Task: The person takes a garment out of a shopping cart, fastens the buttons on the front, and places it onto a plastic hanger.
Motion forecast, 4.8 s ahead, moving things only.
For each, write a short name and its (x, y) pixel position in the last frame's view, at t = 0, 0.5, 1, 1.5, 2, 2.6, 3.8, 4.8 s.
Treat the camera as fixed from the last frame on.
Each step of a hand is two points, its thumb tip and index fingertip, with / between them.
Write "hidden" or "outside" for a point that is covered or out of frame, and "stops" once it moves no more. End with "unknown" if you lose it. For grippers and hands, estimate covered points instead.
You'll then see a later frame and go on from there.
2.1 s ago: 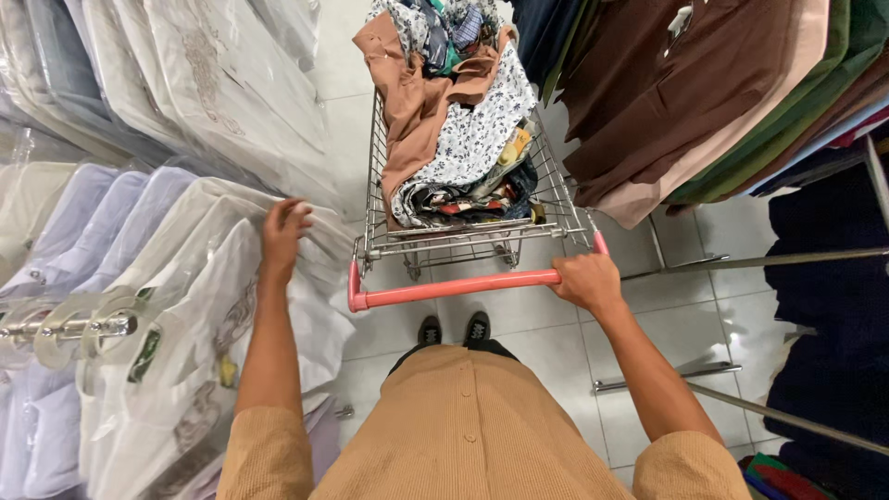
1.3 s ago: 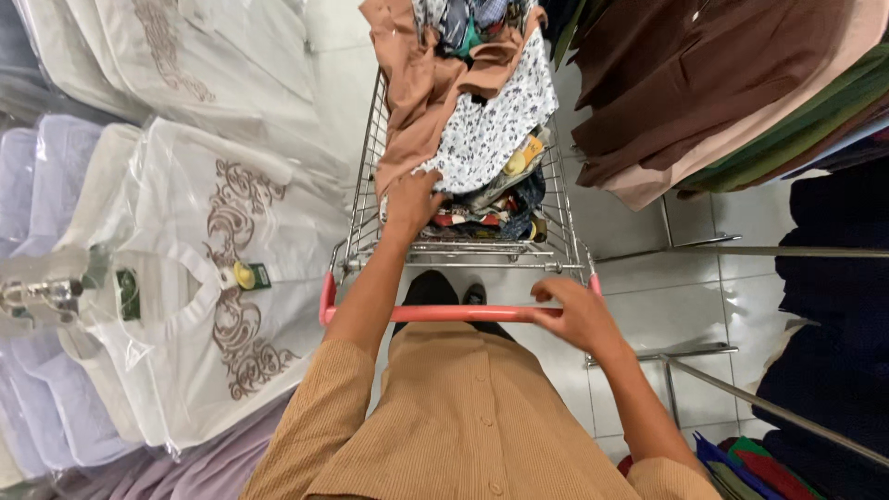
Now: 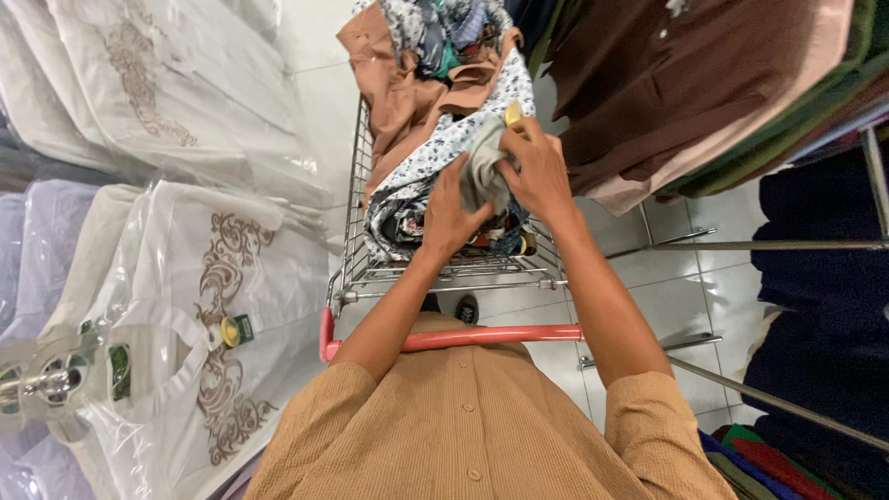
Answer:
pale grey-green embroidered shirt: (486, 164) (458, 113) (451, 132) (530, 154) (804, 160) (789, 390) outside outside
left hand: (491, 195)/(467, 149) (422, 85)/(437, 54) (391, 124)/(404, 65) (417, 176)/(439, 122) (554, 214)/(576, 161) (634, 341)/(657, 303) outside (870, 246)/(877, 247)
right hand: (496, 153)/(504, 153) (501, 139)/(512, 89) (518, 91)/(520, 91) (675, 97)/(662, 90) outside (606, 352)/(600, 348) outside outside

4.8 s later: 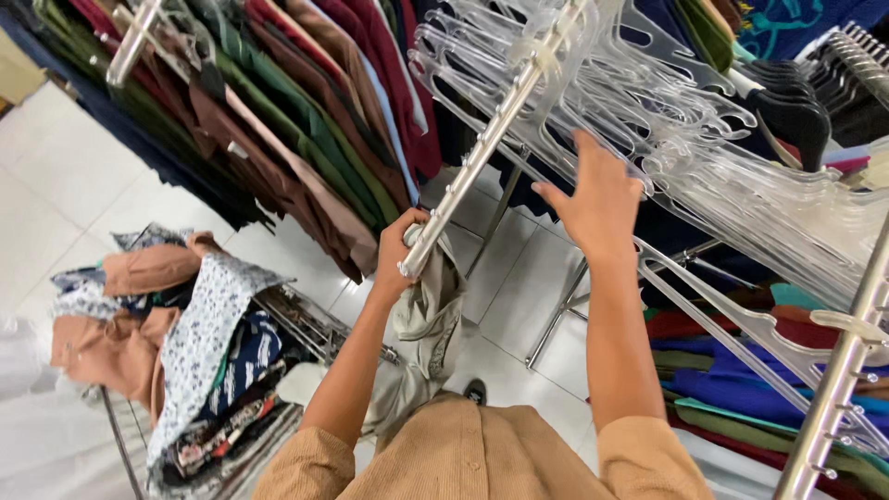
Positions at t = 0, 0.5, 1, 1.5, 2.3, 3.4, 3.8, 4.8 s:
pale grey-green embroidered shirt: (421, 326) (394, 264) (433, 233) (436, 228) (427, 225) (439, 198) (430, 199) (367, 318)
bunch of clear plastic hangers: (549, 118) (549, 118) (525, 91) (532, 90) (559, 87) (532, 68) (504, 99) (445, 245)
left hand: (430, 236)/(433, 232) (417, 149)/(425, 142) (425, 122)/(434, 112) (429, 131)/(437, 120) (423, 137)/(432, 121) (452, 84)/(448, 53) (435, 83)/(426, 21) (378, 239)/(359, 194)
right hand: (540, 188)/(575, 136) (571, 154)/(596, 86) (569, 121)/(586, 80) (589, 109)/(598, 100) (625, 111)/(637, 81) (611, 74)/(602, 71) (580, 128)/(571, 130) (492, 288)/(508, 287)

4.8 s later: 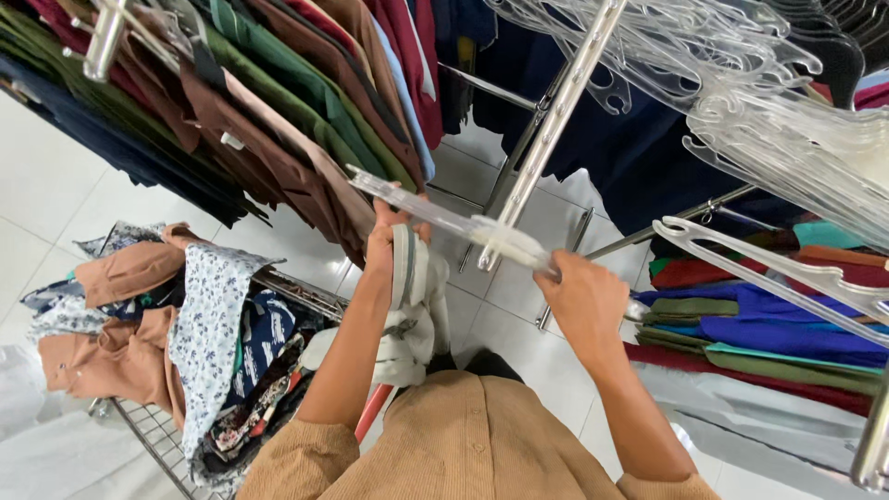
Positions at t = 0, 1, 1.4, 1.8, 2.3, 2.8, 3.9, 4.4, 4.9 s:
pale grey-green embroidered shirt: (411, 317) (424, 338) (433, 338) (428, 354) (414, 338) (411, 326) (409, 361) (399, 383) (413, 395)
bunch of clear plastic hangers: (486, 233) (469, 250) (492, 262) (576, 245) (534, 205) (501, 209) (500, 283) stops
single clear plastic hanger: hidden hidden hidden hidden hidden hidden hidden (445, 301) (483, 300)
left hand: (412, 232)/(381, 181) (416, 263)/(381, 207) (424, 280)/(386, 240) (402, 283)/(412, 229) (435, 249)/(474, 154) (453, 248)/(493, 142) (427, 278)/(453, 196) (405, 310)/(401, 250) (422, 323)/(431, 287)
right hand: (542, 277)/(559, 274) (533, 308)/(552, 306) (549, 322)/(582, 329) (609, 283)/(642, 288) (557, 240)/(598, 229) (527, 241)/(555, 200) (487, 261)/(498, 253) (495, 314)/(511, 301) (424, 353)/(449, 303)

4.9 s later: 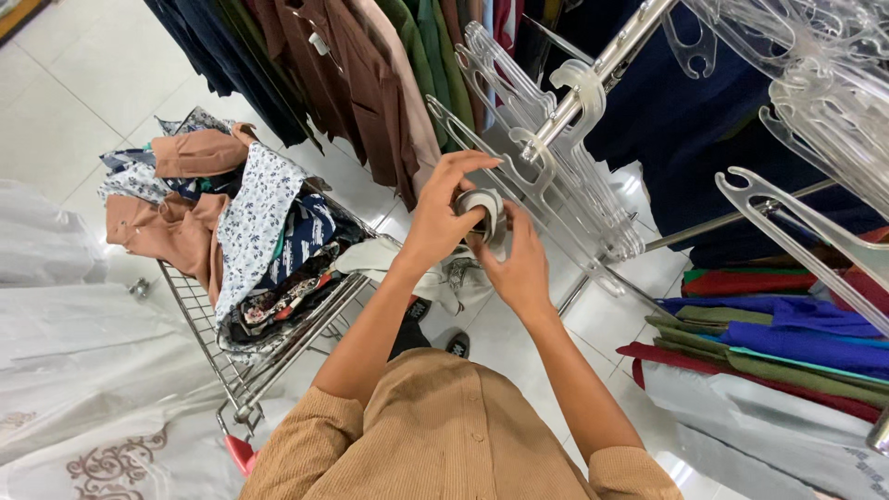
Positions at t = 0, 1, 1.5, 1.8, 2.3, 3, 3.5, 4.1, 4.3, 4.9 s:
pale grey-green embroidered shirt: (451, 271) (418, 254) (449, 257) (464, 264) (470, 271) (463, 268) (542, 330) (618, 429) (622, 421) (583, 332)
single clear plastic hanger: (535, 201) (519, 225) (529, 242) (555, 247) (575, 265) (565, 267) (717, 404) outside (756, 499) (692, 380)
left hand: (477, 202)/(496, 160) (421, 229)/(439, 213) (450, 234)/(463, 218) (451, 246)/(464, 232) (461, 242)/(473, 244) (456, 217)/(445, 232) (547, 297)/(549, 299) (631, 365)/(628, 358) (644, 356)/(638, 356) (603, 348)/(609, 327)
right hand: (469, 238)/(501, 203) (471, 234)/(485, 215) (525, 249)/(506, 244) (558, 274)/(534, 269) (550, 275)/(534, 269) (536, 267)/(521, 259) (706, 423)/(694, 415) outside/(722, 492) (726, 498)/(700, 494) (651, 384)/(667, 360)

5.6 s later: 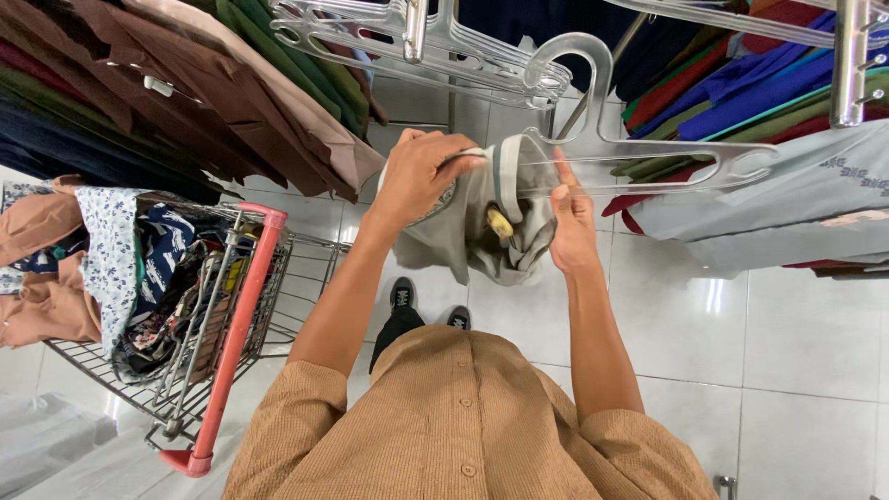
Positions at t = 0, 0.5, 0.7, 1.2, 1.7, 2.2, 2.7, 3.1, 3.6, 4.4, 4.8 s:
pale grey-green embroidered shirt: (479, 215) (445, 214) (438, 214) (409, 202) (420, 204) (430, 193) (457, 187) (451, 200) (438, 178) (407, 125) (416, 140)
single clear plastic hanger: (590, 153) (519, 149) (505, 144) (449, 123) (419, 150) (440, 138) (445, 135) (453, 156) (431, 82) (419, 91) (424, 100)
left hand: (482, 160)/(476, 162) (462, 142)/(470, 140) (455, 174)/(438, 154) (404, 154)/(382, 129) (376, 181)/(363, 154) (404, 171)/(388, 150) (410, 178)/(384, 179) (416, 183)/(404, 176) (386, 111)/(382, 98) (318, 102)/(312, 73) (291, 125)/(265, 96)
right hand: (567, 187)/(566, 157) (508, 182)/(511, 145) (506, 183)/(511, 148) (475, 214)/(479, 176) (561, 145)/(557, 140) (519, 152)/(527, 160) (416, 254)/(435, 240) (507, 193)/(514, 172) (519, 127)/(538, 131) (480, 127)/(488, 101) (534, 141)/(542, 125)

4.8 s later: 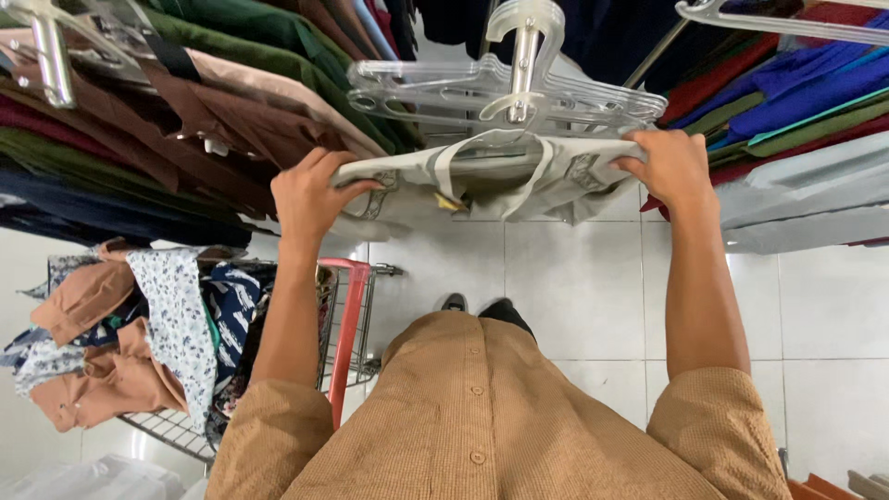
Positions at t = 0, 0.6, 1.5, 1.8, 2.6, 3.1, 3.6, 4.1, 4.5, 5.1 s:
pale grey-green embroidered shirt: (493, 175) (521, 206) (508, 169) (508, 169) (511, 188) (506, 190) (511, 182) (507, 181) (509, 182) (513, 188)
single clear plastic hanger: (507, 136) (529, 148) (521, 134) stops
left hand: (381, 182)/(354, 157) (372, 193)/(363, 180) (452, 270)/(446, 249) (455, 259)/(456, 242) (491, 224)/(482, 215) (483, 251)/(492, 239) (497, 249)/(499, 242) (490, 255)/(496, 246) (497, 263)/(499, 247) (491, 260)/(493, 252)
right hand: (617, 163)/(622, 146) (703, 155)/(695, 176) (469, 229)/(465, 209) (488, 214)/(491, 179) (525, 249)/(532, 243) (501, 257)/(506, 246) (504, 259)/(509, 251) (503, 261)/(506, 256) (501, 258)/(508, 252) (491, 269)/(504, 252)

